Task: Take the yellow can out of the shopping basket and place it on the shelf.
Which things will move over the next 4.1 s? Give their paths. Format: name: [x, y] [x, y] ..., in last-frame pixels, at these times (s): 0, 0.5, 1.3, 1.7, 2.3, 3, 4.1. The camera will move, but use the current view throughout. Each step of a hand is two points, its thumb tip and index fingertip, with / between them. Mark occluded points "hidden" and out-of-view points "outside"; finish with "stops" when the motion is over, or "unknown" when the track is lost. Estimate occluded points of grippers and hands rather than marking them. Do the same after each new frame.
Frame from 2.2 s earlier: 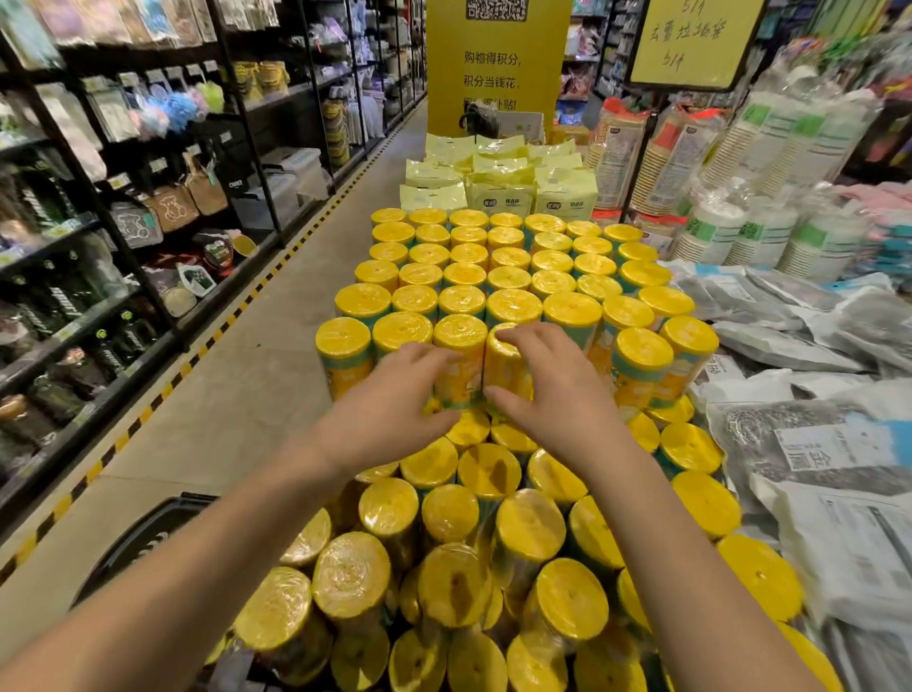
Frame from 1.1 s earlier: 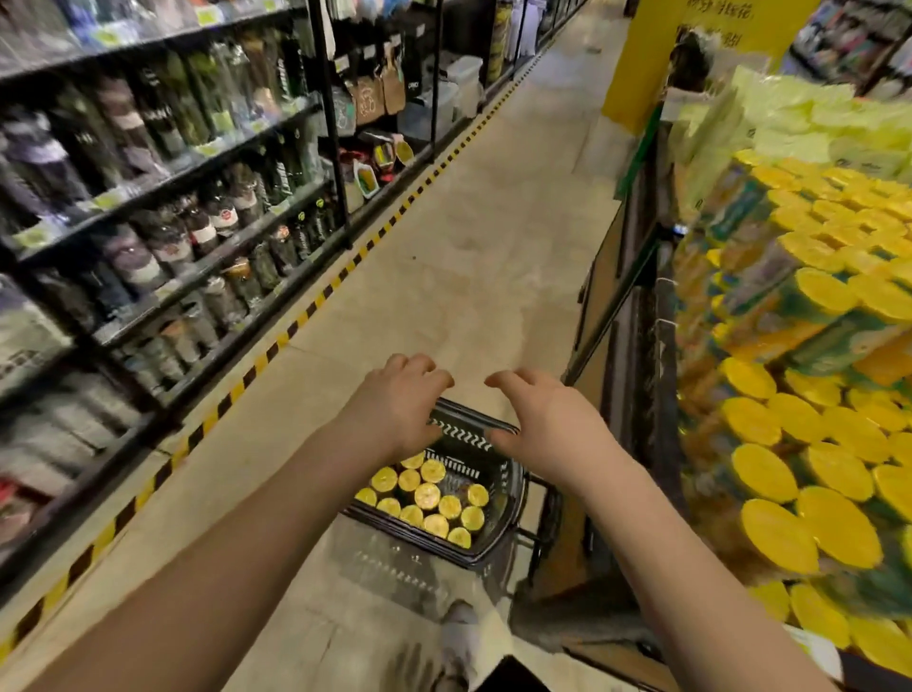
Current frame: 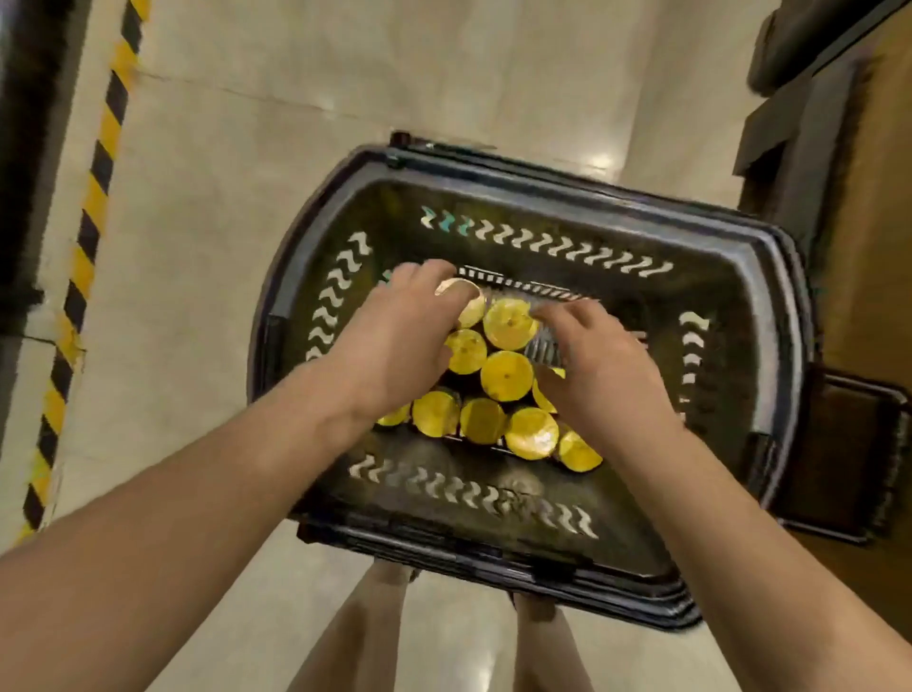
teal can with yellow lid: [462, 302] [460, 303] [461, 300] [446, 45] hidden hidden hidden
teal and white can with yellow lid: [510, 324] [501, 325] [546, 315] outside hidden hidden hidden
left hand: [443, 343]/[468, 283] [432, 322]/[459, 272] [457, 330]/[481, 266] [452, 70]/outside unknown
right hand: [545, 368]/[537, 309] [517, 336]/[494, 297] [544, 352]/[556, 276] unknown

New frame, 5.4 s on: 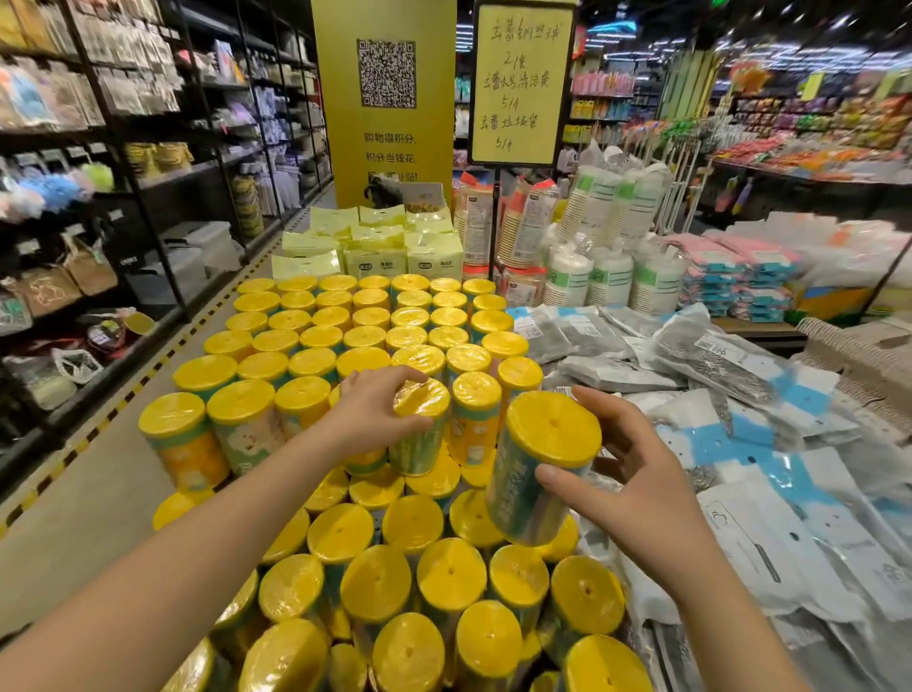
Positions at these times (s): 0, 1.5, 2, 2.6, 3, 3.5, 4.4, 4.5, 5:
teal and white can with yellow lid: [540, 467] [529, 427] stops
left hand: [436, 418]/[428, 378] [545, 484]/[506, 429] [538, 487]/[504, 440] [435, 529]/[420, 467] [204, 668]/[182, 580] outside outside outside outside
right hand: [545, 483]/[571, 393] [511, 424]/[552, 380] [509, 429]/[544, 391] [458, 499]/[459, 440] [224, 650]/[216, 556] outside outside outside outside

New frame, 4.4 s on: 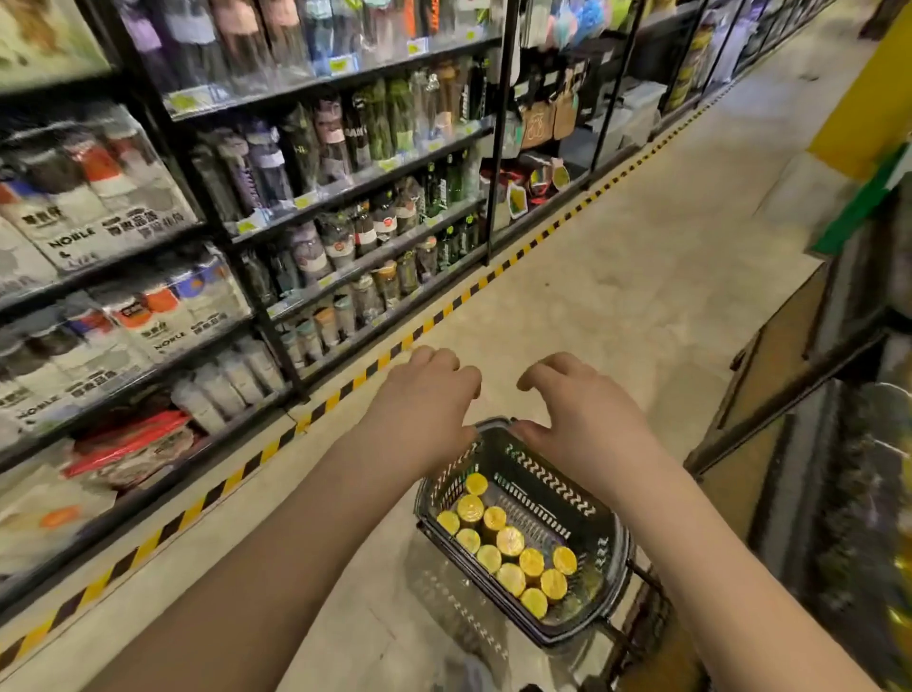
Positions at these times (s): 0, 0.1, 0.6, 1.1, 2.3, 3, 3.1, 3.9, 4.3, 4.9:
white and teal cartoon can with yellow lid: [470, 508] [470, 508] [470, 508] [470, 508] hidden [544, 383] [571, 341] [813, 321] outside hidden
orange cartoon can with yellow lid: [494, 518] [494, 518] [494, 518] [494, 518] [514, 508] [588, 403] [622, 365] outside outside hidden
left hand: [480, 423]/[479, 381] [482, 406]/[484, 372] [512, 397]/[531, 372] [480, 491]/[494, 474] [468, 521]/[483, 505] [543, 393]/[566, 363] [573, 349]/[597, 315] [877, 306]/outside outside unknown
right hand: [510, 417]/[515, 376] [514, 401]/[519, 368] [547, 384]/[564, 368] [517, 493]/[531, 475] [509, 521]/[522, 496] [581, 417]/[614, 383] [608, 373]/[652, 343] outside unknown

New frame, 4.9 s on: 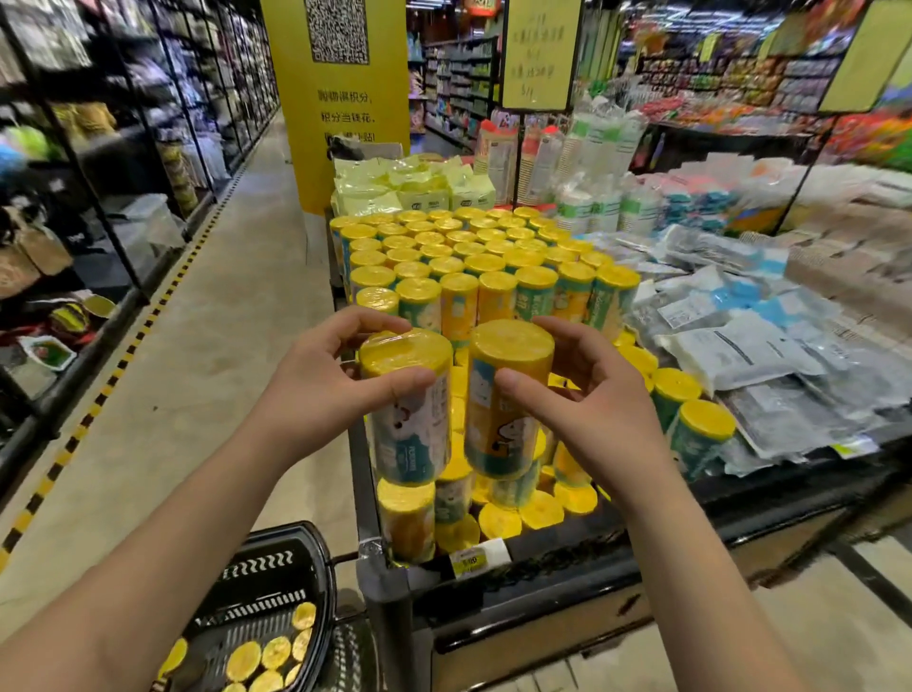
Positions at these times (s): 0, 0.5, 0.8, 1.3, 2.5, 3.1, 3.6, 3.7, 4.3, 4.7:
white and teal cartoon can with yellow lid: [408, 407] [413, 361] [408, 349] [386, 345] stops
orange cartoon can with yellow lid: [506, 398] [488, 344] [474, 334] [480, 330] [455, 325] [431, 335] stops
left hand: [421, 377]/[409, 330] [434, 334]/[416, 301] [433, 318]/[404, 291] [412, 322]/[390, 301] [453, 366]/[429, 333] [466, 380]/[411, 352] [456, 384]/[418, 356] [452, 379]/[420, 352] [387, 381]/[364, 327] [251, 468]/[212, 405]
right hand: [504, 379]/[535, 317] [490, 326]/[509, 277] [479, 317]/[486, 271] [489, 317]/[495, 271] [454, 321]/[468, 283] [423, 330]/[442, 299] [422, 331]/[440, 298] [429, 331]/[447, 296] [417, 376]/[398, 326] [265, 461]/[231, 400]

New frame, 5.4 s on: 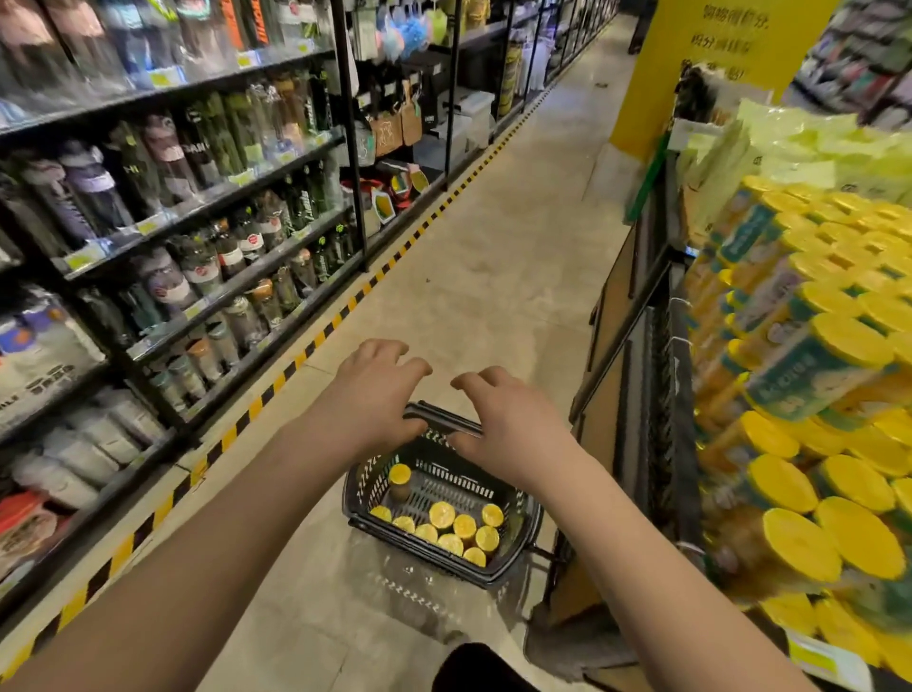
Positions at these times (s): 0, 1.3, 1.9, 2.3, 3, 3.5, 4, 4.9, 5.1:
orange can with teal band and yellow lid: [400, 477] [400, 477] [400, 477] [406, 471] [431, 363] [491, 161] [695, 187] outside outside
dark teal can with yellow lid: [442, 514] [442, 514] [442, 514] [441, 501] [468, 375] [546, 177] [800, 217] outside outside
left hand: [429, 419]/[431, 359] [417, 471]/[424, 448] [410, 495]/[419, 473] [396, 487]/[414, 465] [433, 375]/[438, 343] [509, 130]/[520, 101] [748, 149]/[768, 102] outside outside
right hand: [448, 431]/[453, 377] [450, 490]/[457, 472] [445, 525]/[440, 497] [439, 516]/[446, 488] [458, 384]/[484, 361] [556, 145]/[621, 114] [855, 142]/outside outside outside

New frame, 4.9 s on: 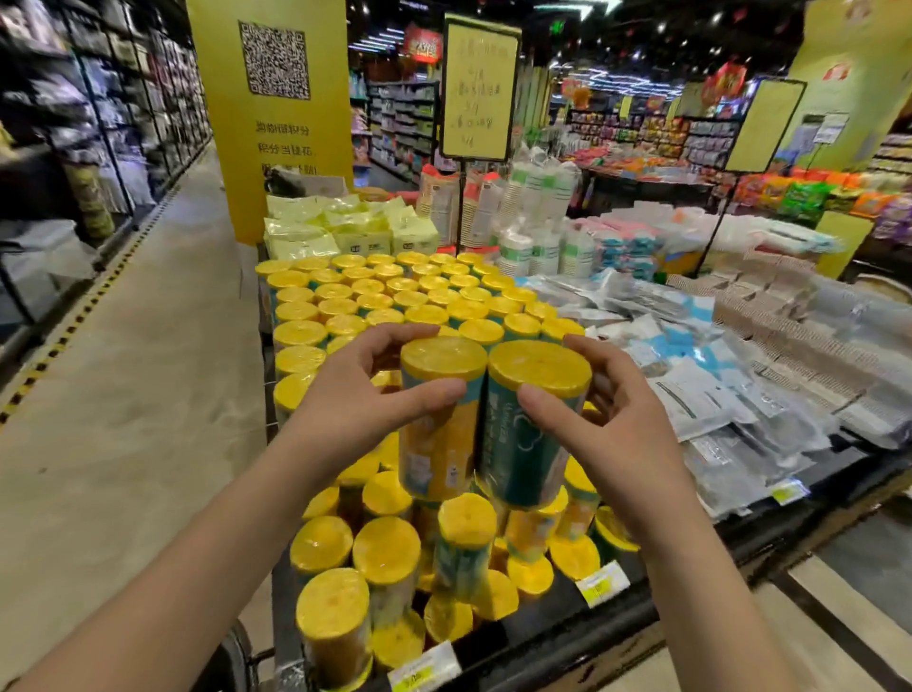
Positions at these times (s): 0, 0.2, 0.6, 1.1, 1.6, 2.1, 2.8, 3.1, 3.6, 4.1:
orange can with teal band and yellow lid: [439, 418] [456, 379] [474, 366] [451, 368] [422, 382] [422, 383] [428, 376] stops
dark teal can with yellow lid: [529, 422] [527, 382] [530, 360] [551, 350] [555, 350] [541, 349] [486, 364] [475, 371] [479, 375] [489, 371]
left hand: [459, 384]/[437, 325] [470, 361]/[446, 312] [485, 364]/[452, 317] [466, 369]/[436, 327] [430, 384]/[414, 359] [426, 372]/[406, 350] [499, 419]/[449, 388] [493, 417]/[442, 389] [498, 414]/[448, 386] [402, 486]/[361, 434]
right hand: [526, 389]/[563, 332] [529, 359]/[550, 312] [533, 347]/[533, 306] [560, 343]/[552, 295] [562, 344]/[557, 297] [548, 345]/[542, 297] [470, 377]/[483, 332] [460, 375]/[470, 341] [469, 378]/[477, 340] [429, 470]/[394, 416]

